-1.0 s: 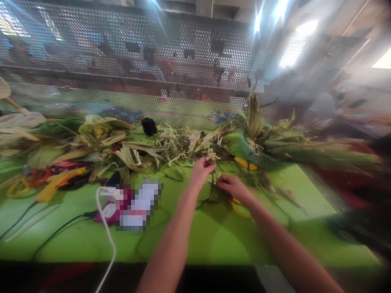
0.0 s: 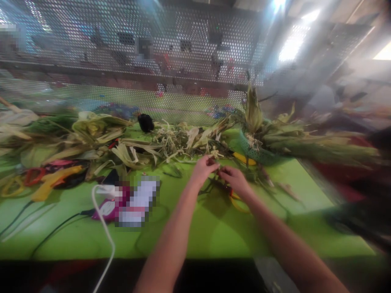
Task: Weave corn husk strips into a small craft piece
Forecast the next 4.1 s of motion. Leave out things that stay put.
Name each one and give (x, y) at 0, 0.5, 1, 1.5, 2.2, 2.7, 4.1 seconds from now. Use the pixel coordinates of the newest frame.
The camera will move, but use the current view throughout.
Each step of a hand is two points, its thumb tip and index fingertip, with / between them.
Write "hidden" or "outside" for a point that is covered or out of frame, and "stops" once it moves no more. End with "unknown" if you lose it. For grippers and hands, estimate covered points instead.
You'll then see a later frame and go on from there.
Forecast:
small woven corn husk piece: (216, 160) (214, 160) (212, 159) (213, 160) (213, 160) (211, 158) (197, 160)
left hand: (221, 165)/(216, 162) (218, 164)/(214, 159) (217, 163)/(213, 158) (217, 160)/(212, 157) (219, 162)/(215, 157) (216, 162)/(212, 156) (203, 153)/(200, 153)
right hand: (219, 173)/(220, 176) (216, 179)/(218, 179) (216, 182)/(218, 182) (213, 180)/(214, 178) (213, 180)/(217, 180) (214, 180)/(215, 180) (252, 198)/(249, 196)

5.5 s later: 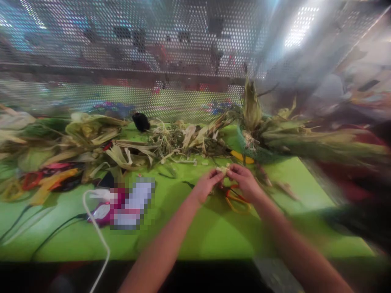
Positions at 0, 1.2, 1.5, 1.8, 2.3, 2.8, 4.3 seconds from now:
left hand: (224, 174)/(225, 175) (224, 175)/(222, 178) (223, 174)/(223, 175) (224, 177)/(223, 177) (224, 176)/(224, 175) (223, 175)/(223, 173) (216, 169)/(216, 172)

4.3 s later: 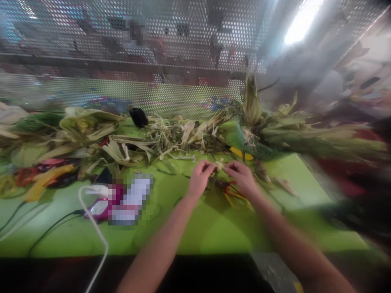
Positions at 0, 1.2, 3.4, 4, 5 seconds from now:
small woven corn husk piece: (219, 167) (218, 168) (208, 164) (211, 165) (217, 170)
yellow and orange handled scissors: (230, 190) (230, 190) hidden (239, 187) (230, 188)
left hand: (215, 165)/(215, 168) (216, 167)/(215, 169) (206, 160)/(204, 161) (207, 162)/(204, 163) (216, 167)/(210, 169)

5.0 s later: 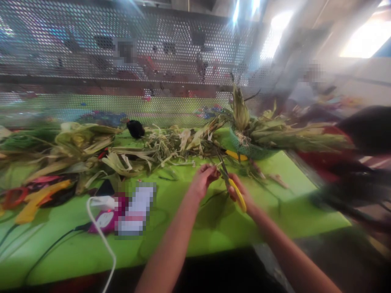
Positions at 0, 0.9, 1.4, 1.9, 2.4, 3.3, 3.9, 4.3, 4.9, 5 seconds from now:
small woven corn husk piece: (218, 170) (218, 169) (216, 168) (219, 171) (220, 170) (224, 173) (224, 173) (227, 171) (222, 168) (221, 169)
yellow and orange handled scissors: (232, 185) (232, 184) (238, 185) (240, 196) stops
left hand: (217, 168)/(211, 170) (217, 168)/(212, 171) (215, 165)/(212, 168) (219, 169)/(218, 172) (219, 166)/(220, 170) (225, 174)/(225, 173) (225, 175)/(224, 177) (229, 182)/(226, 182) (226, 177)/(222, 175) (226, 178)/(222, 176)
right hand: (228, 187)/(224, 178) (228, 184)/(225, 180) (239, 190)/(238, 183) (220, 174)/(222, 177) (225, 174)/(225, 176) (227, 172)/(230, 175) (227, 172)/(230, 176) (231, 168)/(233, 173) (226, 174)/(225, 172) (225, 175)/(225, 173)

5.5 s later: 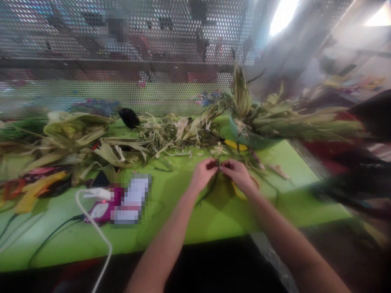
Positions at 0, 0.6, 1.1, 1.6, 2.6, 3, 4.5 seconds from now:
small woven corn husk piece: (219, 159) (221, 159) (222, 162) (223, 160) (208, 157) (187, 135) hidden
left hand: (219, 168)/(219, 162) (219, 169)/(220, 160) (219, 169)/(219, 161) (218, 168)/(218, 162) (210, 154)/(208, 156) (191, 134)/(192, 135) (181, 152)/(180, 146)
right hand: (220, 168)/(222, 169) (220, 168)/(223, 168) (221, 167)/(225, 169) (221, 168)/(226, 169) (216, 178)/(216, 174) (216, 179)/(214, 175) (227, 162)/(227, 161)

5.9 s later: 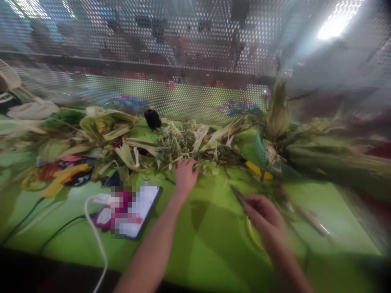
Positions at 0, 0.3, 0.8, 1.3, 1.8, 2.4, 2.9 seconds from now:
left hand: (197, 167)/(197, 164) (201, 167)/(201, 164) (202, 168)/(202, 165) (201, 173)/(201, 166) (204, 173)/(203, 167) (199, 173)/(200, 172) (196, 173)/(201, 168)
right hand: (246, 208)/(245, 201) (251, 207)/(251, 200) (250, 196)/(251, 190) (247, 197)/(249, 192) (246, 199)/(246, 192) (241, 202)/(241, 194) (236, 194)/(235, 190)

